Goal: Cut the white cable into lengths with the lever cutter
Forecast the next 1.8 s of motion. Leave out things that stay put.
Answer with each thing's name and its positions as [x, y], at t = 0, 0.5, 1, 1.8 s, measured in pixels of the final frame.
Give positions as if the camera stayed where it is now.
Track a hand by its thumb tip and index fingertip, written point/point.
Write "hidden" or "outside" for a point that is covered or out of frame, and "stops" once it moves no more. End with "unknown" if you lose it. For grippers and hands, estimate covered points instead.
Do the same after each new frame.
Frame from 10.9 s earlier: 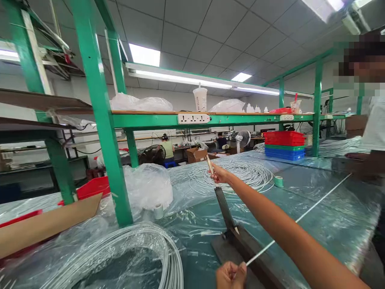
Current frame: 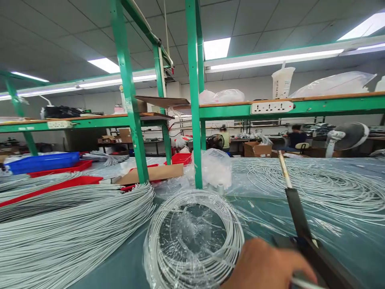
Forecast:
lever cutter's black arm with pale handle: [292, 195] [292, 195] [292, 195] [300, 185]
left hand: [299, 278]/[310, 283] [312, 254]/[316, 254] [332, 261]/[326, 277] [329, 262]/[312, 270]

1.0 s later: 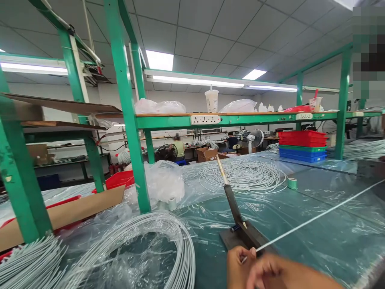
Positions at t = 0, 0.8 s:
left hand: [255, 248]/[255, 264] [254, 249]/[247, 264]
right hand: [253, 255]/[245, 261] [233, 156]/[227, 166]

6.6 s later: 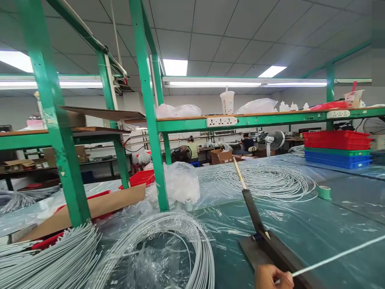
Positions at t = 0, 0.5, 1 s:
right hand: outside [241, 162]/[241, 168] [238, 153]/[235, 164]

